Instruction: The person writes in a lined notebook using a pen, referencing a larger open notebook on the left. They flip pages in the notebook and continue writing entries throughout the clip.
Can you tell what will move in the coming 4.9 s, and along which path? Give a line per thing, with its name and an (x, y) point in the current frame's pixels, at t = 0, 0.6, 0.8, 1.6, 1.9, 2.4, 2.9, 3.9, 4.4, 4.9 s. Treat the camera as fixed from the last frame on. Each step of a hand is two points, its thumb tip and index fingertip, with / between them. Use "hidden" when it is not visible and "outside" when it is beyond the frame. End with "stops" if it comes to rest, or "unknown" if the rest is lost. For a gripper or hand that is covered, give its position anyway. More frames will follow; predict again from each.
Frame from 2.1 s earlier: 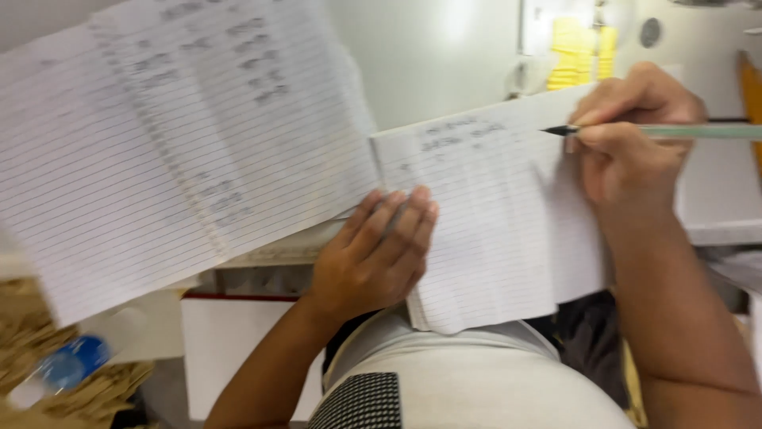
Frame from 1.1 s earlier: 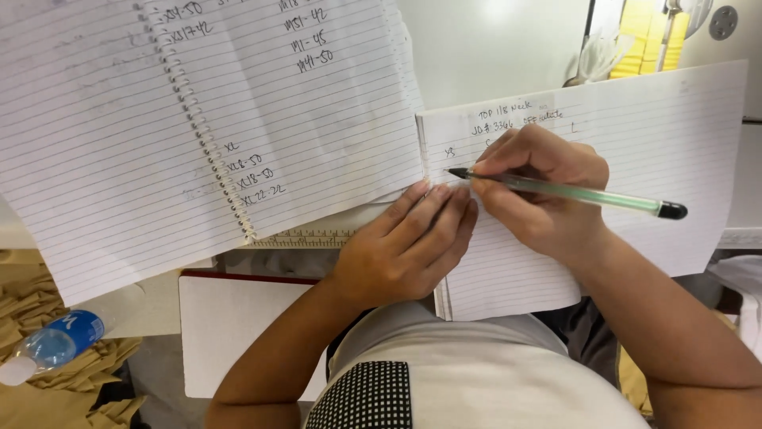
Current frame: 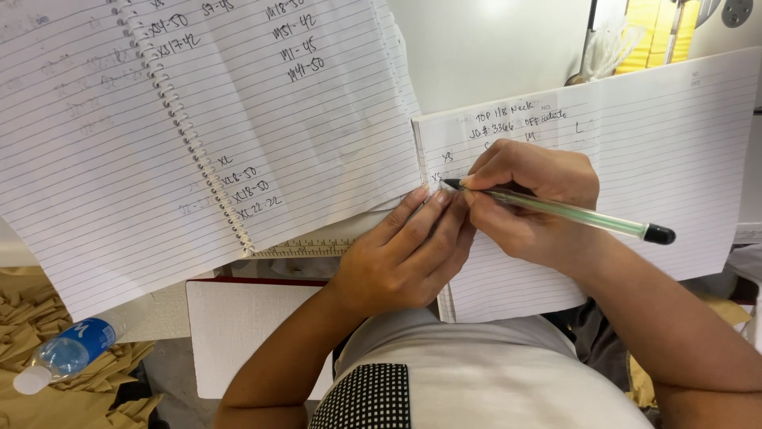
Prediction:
green translucent pen with black ends: (558, 210) (571, 203) (579, 205) (573, 215) (581, 205) (573, 229) (552, 225) (561, 224) (563, 231) (560, 237)
left hand: (463, 231)/(474, 213) (457, 241)/(474, 212) (460, 238)/(474, 211) (467, 232)/(477, 211) (462, 234)/(475, 213) (463, 238)/(473, 217) (463, 230)/(466, 228) stops
right hand: (474, 187)/(480, 193) (476, 172)/(490, 181) (477, 175)/(494, 188) (489, 177)/(500, 194) (487, 170)/(499, 181) (478, 198)/(490, 196) (472, 201)/(478, 201) (479, 196)/(486, 202) (485, 200)/(492, 211) (483, 200)/(494, 209)

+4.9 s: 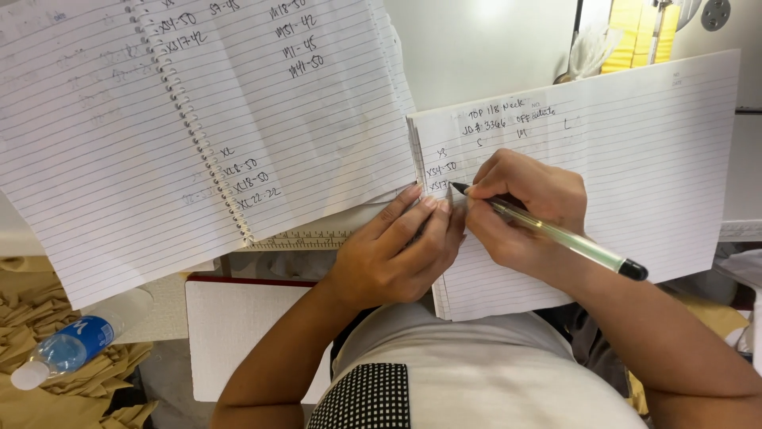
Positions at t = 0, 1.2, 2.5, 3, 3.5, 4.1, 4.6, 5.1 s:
green translucent pen with black ends: (549, 229) (571, 221) (619, 181) (648, 179) (593, 186) (595, 181) (606, 183) (609, 182)
left hand: (458, 222)/(458, 219) (460, 219)/(460, 217) (522, 286)/(517, 262) (518, 246)/(524, 221) (516, 235)/(519, 216) (516, 233)/(517, 214) (513, 234)/(518, 217) (520, 229)/(521, 216)
right hand: (475, 194)/(485, 202) (489, 186)/(497, 201) (523, 166)/(533, 163) (564, 137)/(572, 132) (499, 166)/(510, 163) (501, 160)/(512, 160) (506, 160)/(519, 163) (518, 154)/(526, 161)

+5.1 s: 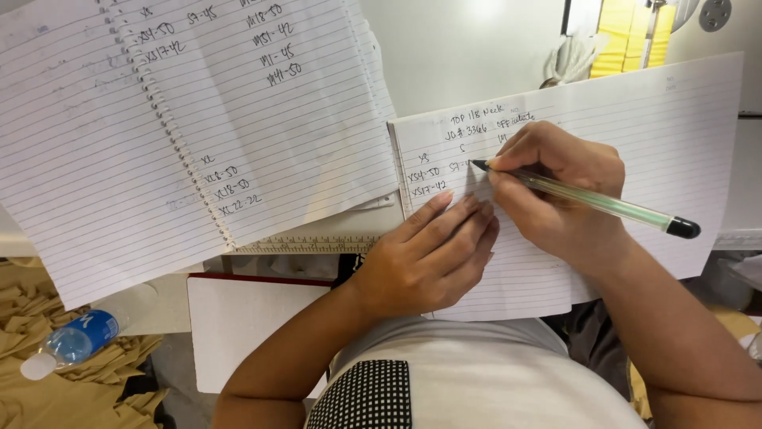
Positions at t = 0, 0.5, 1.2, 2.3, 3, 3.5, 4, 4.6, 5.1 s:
green translucent pen with black ends: (585, 197) (594, 197) (658, 174) (606, 195) (624, 191) (614, 199) (618, 201) (625, 203) (638, 198)
left hand: (494, 242)/(496, 229) (494, 238)/(498, 227) (519, 252)/(514, 241) (545, 243)/(542, 215) (540, 245)/(548, 209) (541, 242)/(542, 219) (541, 239)/(542, 216) (542, 244)/(545, 216) (539, 248)/(547, 214)
right hand: (496, 166)/(502, 173) (505, 168)/(512, 177) (552, 153)/(568, 141) (514, 171)/(524, 182) (525, 163)/(538, 171) (529, 170)/(534, 184) (537, 165)/(545, 186) (546, 166)/(552, 183) (562, 166)/(557, 172)

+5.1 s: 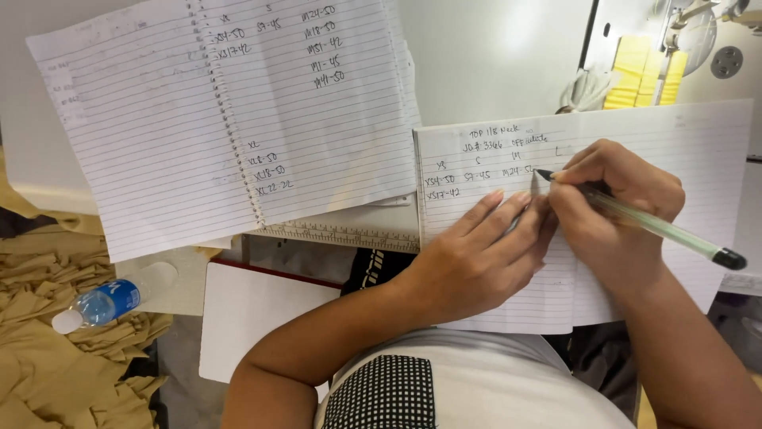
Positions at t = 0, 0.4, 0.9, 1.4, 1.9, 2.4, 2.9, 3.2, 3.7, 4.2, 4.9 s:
green translucent pen with black ends: (639, 217) (646, 219) (610, 222) (619, 223) (622, 226) (642, 227) (632, 232) (646, 226) (625, 238) (610, 239) (621, 243)
left hand: (542, 254)/(552, 224) (523, 248)/(546, 222) (518, 254)/(537, 229) (519, 252)/(533, 232) (524, 251)/(534, 233) (515, 255)/(535, 226) (521, 253)/(540, 228) (515, 253)/(538, 228) (507, 255)/(524, 233) (508, 253)/(515, 239) (506, 250)/(519, 231)
right hand: (571, 182)/(566, 187) (548, 184)/(565, 194) (527, 196)/(539, 200) (534, 194)/(546, 200) (537, 197)/(548, 207) (552, 188)/(563, 199) (559, 188)/(562, 208) (556, 187)/(565, 201) (534, 206)/(546, 210) (527, 210)/(537, 218) (539, 207)/(549, 225)

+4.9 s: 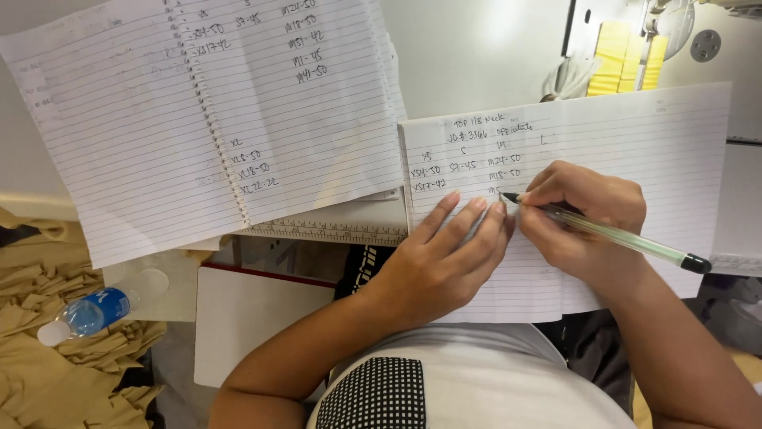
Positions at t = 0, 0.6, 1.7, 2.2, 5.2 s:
green translucent pen with black ends: (606, 230) (603, 236) (619, 232) (658, 214) hidden
left hand: (494, 242)/(506, 223) (496, 243)/(515, 221) (494, 245)/(513, 223) (485, 245)/(501, 229) (488, 296)/(512, 251)
right hand: (525, 198)/(535, 216) (533, 200)/(539, 214) (547, 197)/(551, 212) (565, 179)/(585, 177) unknown

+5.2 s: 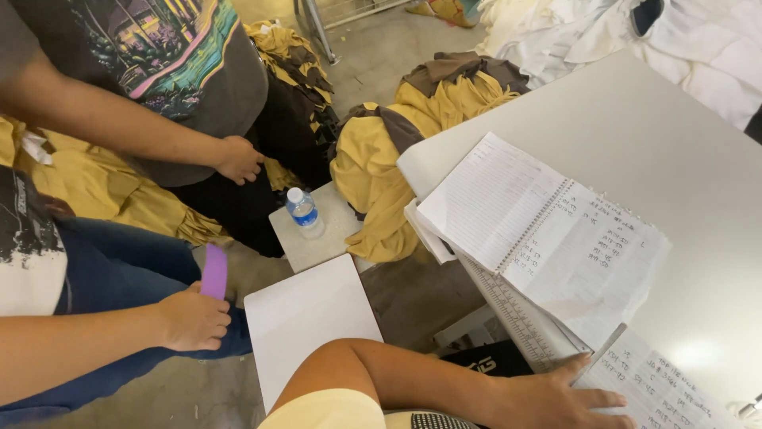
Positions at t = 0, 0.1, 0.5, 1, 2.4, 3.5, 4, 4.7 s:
left hand: outside outside (613, 422)/(648, 423) outside outside outside (617, 428)/outside (621, 427)/outside

